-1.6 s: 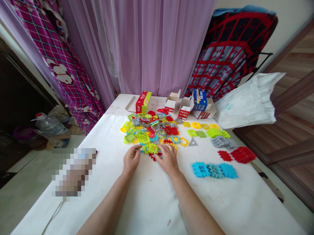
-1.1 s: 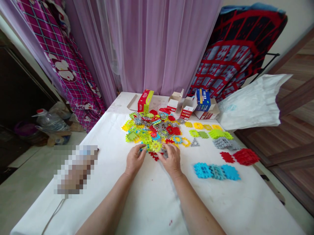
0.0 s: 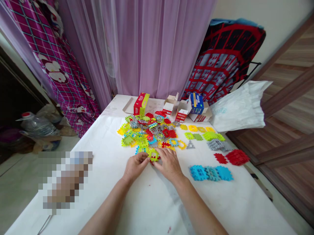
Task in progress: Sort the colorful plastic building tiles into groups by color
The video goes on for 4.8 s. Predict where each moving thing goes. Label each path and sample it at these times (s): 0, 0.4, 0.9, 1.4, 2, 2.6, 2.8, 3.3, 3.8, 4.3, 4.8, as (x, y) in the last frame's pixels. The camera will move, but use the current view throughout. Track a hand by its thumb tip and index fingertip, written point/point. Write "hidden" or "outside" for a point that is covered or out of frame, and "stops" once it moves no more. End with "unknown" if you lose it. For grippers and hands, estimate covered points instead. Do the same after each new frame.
lime green plastic tile: (154, 155) (190, 135) stops
yellow plastic ring tile: (172, 151) (172, 151) (172, 151) (172, 151) (172, 151) (170, 151) (165, 151) (153, 158) (154, 156) (154, 156) (190, 134)
right hand: (154, 160)/(154, 149) (190, 140)/(189, 131) (196, 138)/(192, 131) (195, 138)/(190, 130) (174, 147)/(171, 144) (168, 153)/(171, 145) (164, 155)/(166, 145) (156, 162)/(155, 150) (154, 160)/(155, 149) (156, 160)/(159, 150) (189, 140)/(191, 130)

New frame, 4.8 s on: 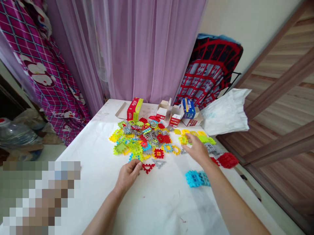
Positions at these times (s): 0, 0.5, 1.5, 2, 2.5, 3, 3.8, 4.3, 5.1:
yellow plastic ring tile: (184, 139) (189, 131) (186, 132) hidden hidden hidden hidden hidden hidden
pile of colorful plastic tiles: (141, 137) (141, 137) (141, 137) (141, 137) (137, 140) (141, 142) (140, 148) (142, 149) (143, 150)
left hand: (142, 163)/(141, 169) (143, 163)/(142, 169) (141, 162)/(141, 167) (125, 153)/(126, 157) (126, 153)/(126, 156) (123, 124)/(121, 122) (135, 129)/(135, 129) (139, 127)/(137, 126) (124, 144)/(122, 140)
right hand: (183, 145)/(184, 135) (191, 134)/(189, 127) (185, 127)/(182, 126) (147, 120)/(147, 118) (139, 128)/(140, 126) (149, 128)/(149, 127) (143, 135)/(143, 132) (160, 129)/(161, 128) (156, 135)/(157, 132)

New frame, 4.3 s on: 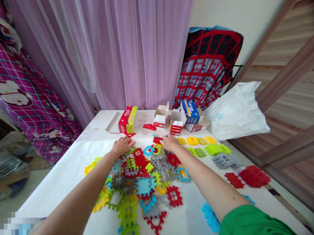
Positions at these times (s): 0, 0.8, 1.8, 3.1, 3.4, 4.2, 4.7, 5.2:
pile of colorful plastic tiles: (140, 173) (140, 177) (139, 179) (140, 163) (140, 161) stops
lime green plastic tile: hidden hidden hidden (157, 192) (157, 192) (155, 194) (162, 215) (155, 225)
lime green window tile: hidden hidden hidden (135, 199) (137, 204) (142, 207) stops
left hand: (134, 142)/(132, 140) (115, 171)/(114, 163) (134, 233)/(122, 194) (135, 207)/(136, 194) (134, 216)/(138, 203) (132, 222)/(137, 203) (142, 232)/(143, 216) (147, 225)/(145, 219)
right hand: (160, 141)/(161, 139) (156, 151)/(157, 146) (164, 186)/(168, 173) (170, 188)/(163, 182) (165, 198)/(161, 187) (161, 201)/(157, 190) (168, 217)/(165, 197) (161, 227)/(161, 216)

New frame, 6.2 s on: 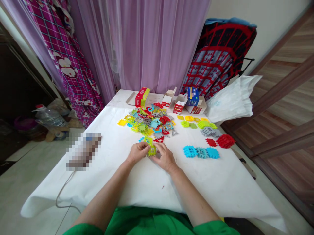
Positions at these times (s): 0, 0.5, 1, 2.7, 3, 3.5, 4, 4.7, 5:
lime green plastic tile: (152, 150) (186, 122) (186, 122) (185, 122) (185, 122) (185, 122) (185, 122) (185, 122) hidden
lime green window tile: (148, 140) (148, 140) (148, 140) (148, 140) (148, 140) (146, 139) (150, 140) (149, 142) (185, 121)
left hand: (151, 146)/(149, 150) (150, 143)/(149, 148) (150, 143)/(150, 148) (149, 142)/(149, 147) (141, 134)/(141, 138) (141, 134)/(141, 136) (147, 140)/(146, 140) (148, 138)/(146, 140) (147, 136)/(146, 139)
right hand: (151, 156)/(152, 143) (182, 128)/(185, 119) (186, 125)/(188, 119) (187, 126)/(183, 118) (174, 123)/(171, 120) (151, 143)/(148, 142) (155, 138)/(154, 136) (151, 146)/(147, 137) (183, 126)/(183, 118)

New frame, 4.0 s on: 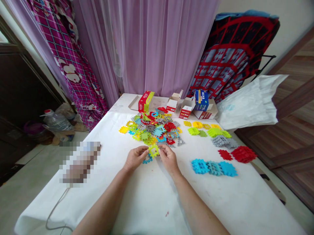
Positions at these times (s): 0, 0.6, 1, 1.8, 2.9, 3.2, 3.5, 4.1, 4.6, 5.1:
lime green window tile: (154, 151) (152, 154) (193, 129) stops
lime green ring tile: hidden hidden hidden hidden hidden hidden hidden (146, 137) (157, 139) (161, 141)
blue plastic ring tile: (148, 159) (148, 159) (148, 159) (148, 159) (148, 156) (151, 148) (149, 149) (147, 147) stops
left hand: (150, 151)/(149, 150) (150, 150)/(149, 151) (149, 148)/(149, 149) (149, 147)/(148, 149) (149, 152)/(149, 149) (150, 156)/(155, 154) (147, 148)/(149, 144) (147, 142)/(147, 137) (158, 137)/(154, 140) (155, 137)/(151, 135)
right hand: (158, 149)/(157, 146) (154, 159)/(150, 147) (191, 135)/(191, 125) (199, 134)/(193, 124) (199, 130)/(193, 124) (175, 137)/(169, 133) (162, 146)/(156, 144) (166, 146)/(161, 144) (165, 143)/(164, 139) (167, 143)/(167, 143)

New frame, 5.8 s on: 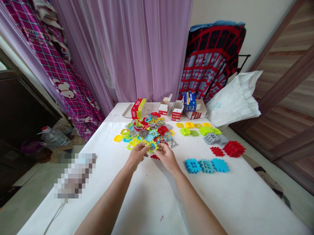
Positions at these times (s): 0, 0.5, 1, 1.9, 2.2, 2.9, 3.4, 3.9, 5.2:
lime green ring tile: (152, 148) (168, 149) (186, 129) (184, 130) (184, 131) (182, 131) (179, 131) (179, 131) hidden
lime green plastic tile: hidden hidden (144, 145) (144, 145) (144, 145) (144, 145) (144, 145) (142, 153) (188, 131)
left hand: (151, 145)/(147, 148) (152, 147)/(152, 148) (135, 148)/(135, 145) (136, 147)/(135, 145) (136, 147)/(136, 145) (130, 147)/(129, 143) (127, 146)/(128, 148) (138, 149)/(138, 157) (136, 146)/(140, 152)
right hand: (155, 151)/(156, 145) (173, 153)/(167, 141) (191, 134)/(184, 125) (190, 135)/(178, 127) (189, 136)/(180, 129) (173, 135)/(166, 129) (151, 157)/(144, 154) (147, 159)/(140, 147) (190, 135)/(187, 126)

